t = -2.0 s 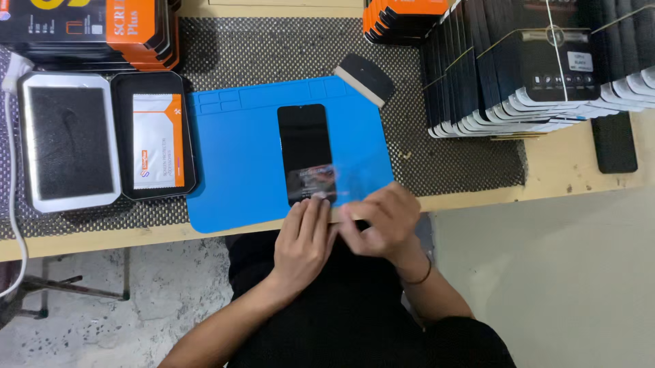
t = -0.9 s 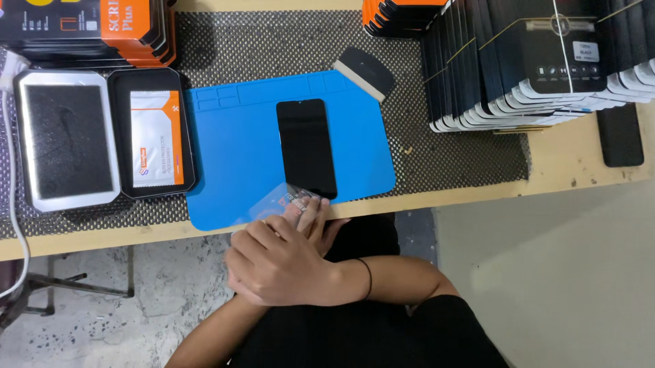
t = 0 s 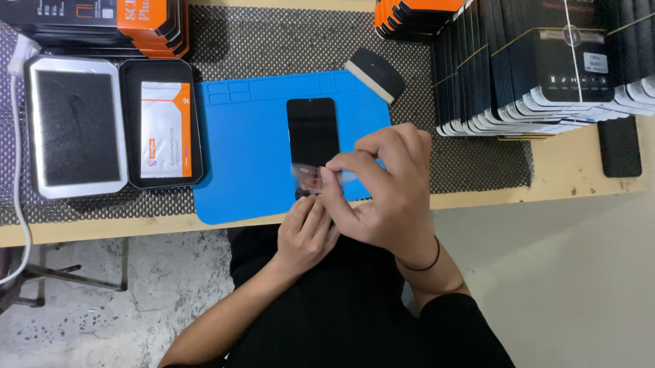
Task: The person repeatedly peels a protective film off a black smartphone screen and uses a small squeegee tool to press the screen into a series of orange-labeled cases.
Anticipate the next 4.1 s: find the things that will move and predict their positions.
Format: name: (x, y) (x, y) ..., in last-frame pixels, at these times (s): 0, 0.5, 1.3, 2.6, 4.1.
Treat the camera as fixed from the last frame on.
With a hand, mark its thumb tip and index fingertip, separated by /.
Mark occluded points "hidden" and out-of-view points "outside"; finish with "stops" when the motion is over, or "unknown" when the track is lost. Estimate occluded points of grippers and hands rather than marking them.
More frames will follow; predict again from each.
printed clear protective film: (312, 179) (315, 165) (313, 147) (315, 148) (310, 114)
small black squeegee: (374, 75) (374, 75) (373, 64) (315, 193) (354, 61)
left hand: (340, 221)/(332, 204) (350, 221)/(333, 199) (346, 222)/(332, 201) (319, 101)/(304, 96) (350, 145)/(313, 133)
right hand: (328, 164)/(333, 168) (352, 107)/(357, 115) (382, 73)/(389, 57) (326, 202)/(314, 191) (367, 70)/(367, 33)

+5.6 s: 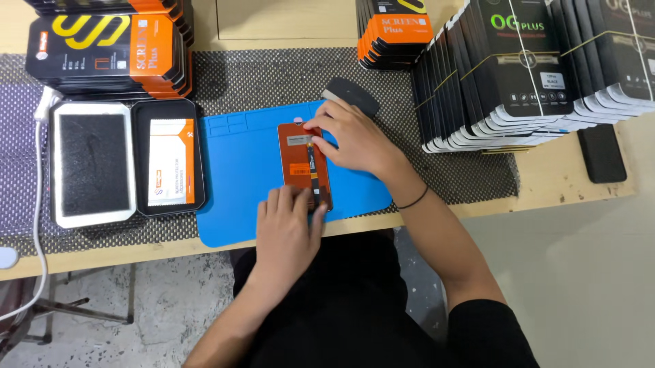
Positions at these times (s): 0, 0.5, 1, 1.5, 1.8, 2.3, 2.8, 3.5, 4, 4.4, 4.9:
left hand: (325, 209)/(309, 195) (311, 225)/(311, 224) (314, 225)/(312, 224) (314, 225)/(316, 218) (314, 224)/(316, 217) (316, 223)/(316, 217) (309, 217)/(313, 206) (309, 212)/(306, 206) (295, 206)/(279, 192) (304, 216)/(296, 205) (289, 206)/(286, 191)
right hand: (314, 140)/(310, 130) (310, 138)/(306, 128) (336, 238)/(324, 234) (323, 284)/(315, 280) (321, 274)/(317, 260) (322, 248)/(318, 240) (323, 242)/(315, 233) (333, 208)/(313, 171) (354, 198)/(336, 169) (335, 223)/(330, 193) (320, 233)/(316, 202)

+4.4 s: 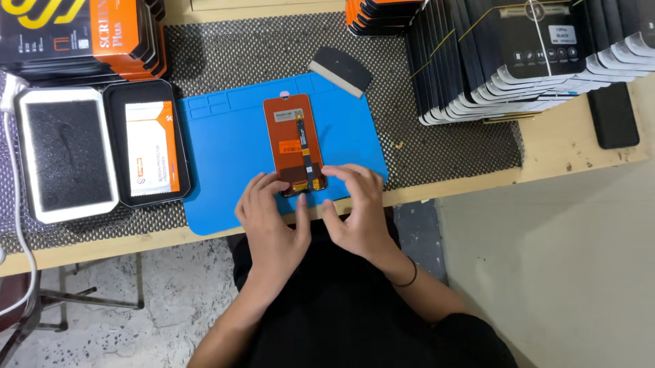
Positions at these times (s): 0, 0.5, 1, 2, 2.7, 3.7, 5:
phone LCD screen with orange back: (295, 144) (284, 140) (312, 176) (361, 160) (290, 90) (263, 153) (262, 173)
printed clear protective film: hidden hidden hidden (362, 160) (291, 90) (265, 153) hidden
black tin case with yellow logo: (107, 148) (107, 148) (107, 148) (212, 162) (231, 164) stops
white and orange wipe packet: (152, 148) (152, 148) (152, 148) (251, 172) (261, 179) (173, 158) (261, 172)
left hand: (298, 198)/(288, 187) (281, 189)/(277, 172) (271, 214)/(277, 213) (275, 211)/(270, 213) (258, 192)/(242, 191) (184, 173)/(149, 184) (183, 190)/(135, 180)
right hand: (330, 204)/(323, 173) (313, 216)/(308, 183) (332, 194)/(328, 145) (387, 153)/(386, 127) (300, 75)/(310, 41) (267, 136)/(276, 95) (315, 88)/(319, 67)

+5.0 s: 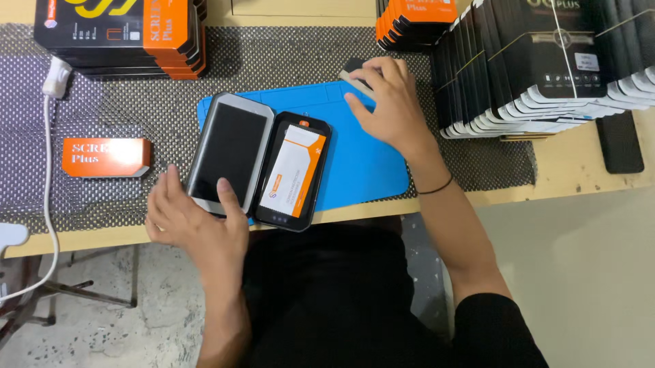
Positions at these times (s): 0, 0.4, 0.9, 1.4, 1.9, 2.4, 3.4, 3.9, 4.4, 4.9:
black tin case with yellow logo: (262, 164) (308, 164) (313, 163) (307, 157) (308, 160) (314, 147) (309, 123) (312, 118) (336, 95) (303, 56)
orange Screen Plus sleeve: (106, 157) (106, 157) (106, 157) (106, 157) (106, 157) (171, 161) (280, 168) (292, 165) (333, 126) (320, 106)
left hand: (219, 182)/(174, 169) (316, 212)/(316, 192) (348, 219)/(341, 192) (333, 216)/(321, 184) (270, 181)/(247, 143) (214, 154)/(133, 132) (319, 179)/(257, 133) (332, 188)/(267, 133) (311, 126)/(300, 110) (299, 63)/(295, 64)
right hand: (348, 95)/(353, 77) (340, 90)/(338, 85) (329, 118)/(335, 113) (327, 117)/(320, 79) (316, 129)/(311, 95) (324, 114)/(321, 74) (333, 110)/(347, 62) (332, 107)/(349, 53) (352, 94)/(361, 60) (340, 101)/(363, 42)

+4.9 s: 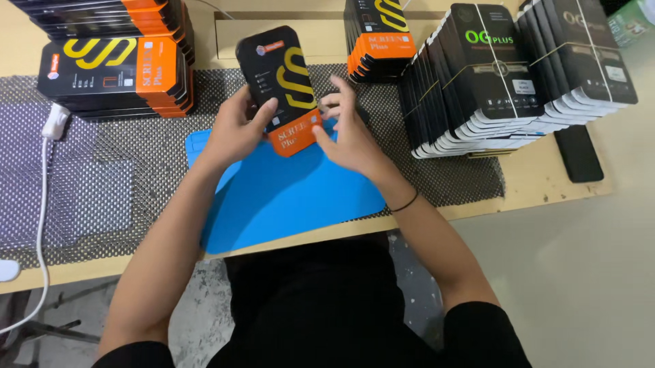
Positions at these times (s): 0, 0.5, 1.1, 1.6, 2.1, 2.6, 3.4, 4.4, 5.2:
black tin case with yellow logo: (280, 91) (291, 78) (367, 9) (380, 9) (390, 20) stops
orange Screen Plus sleeve: (298, 134) (323, 117) (370, 40) (379, 42) (393, 38) stops
black tin case with yellow logo: (108, 65) (108, 65) (108, 65) (108, 65) (110, 64) (272, 66) (315, 79) (296, 147) (298, 170)
orange Screen Plus sleeve: (157, 64) (157, 64) (157, 64) (157, 64) (162, 56) (285, 100) (291, 124) (192, 173) (162, 170)
left hand: (277, 97)/(274, 98) (279, 94)/(291, 106) (280, 102)/(291, 116) (264, 87)/(267, 107) (195, 83)/(149, 49) (278, 114)/(284, 103) (316, 136)/(266, 67) (226, 178)/(176, 115) (333, 203)/(291, 170)
right hand: (317, 128)/(333, 77) (304, 138)/(322, 80) (353, 41)/(385, 15) (365, 35)/(374, 14) (327, 64)/(326, 40) (328, 66)/(315, 53) (322, 75)/(351, 46) (291, 105)/(291, 94) (327, 150)/(311, 113)

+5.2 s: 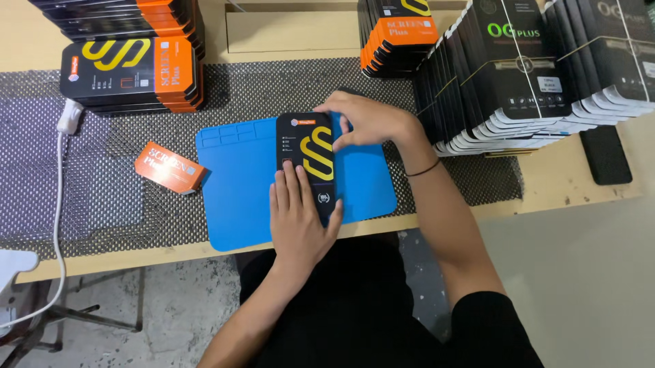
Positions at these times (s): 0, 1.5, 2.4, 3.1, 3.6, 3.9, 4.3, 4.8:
black tin case with yellow logo: (306, 169) (269, 168) (276, 163) (273, 122) (271, 121) (263, 85) (268, 77) (268, 77)
phone LCD screen with printed film: hidden (300, 169) (358, 201) (356, 217) (355, 218) (351, 215) (353, 214) (316, 149)
white and orange wipe packet: hidden (298, 169) (306, 172) (298, 119) (298, 116) (291, 82) stops
left hand: (341, 204)/(299, 169) (336, 213)/(278, 186) (331, 207)/(303, 165) (332, 167)/(298, 107) (328, 153)/(293, 117) (327, 110)/(282, 78) (341, 108)/(296, 89) (295, 189)/(269, 162)
right hand: (336, 149)/(320, 111) (303, 119)/(294, 115) (373, 145)/(362, 131) (376, 170)/(367, 158) (376, 169)/(368, 157) (377, 174)/(369, 162) (377, 169)/(370, 157) (326, 104)/(323, 85)

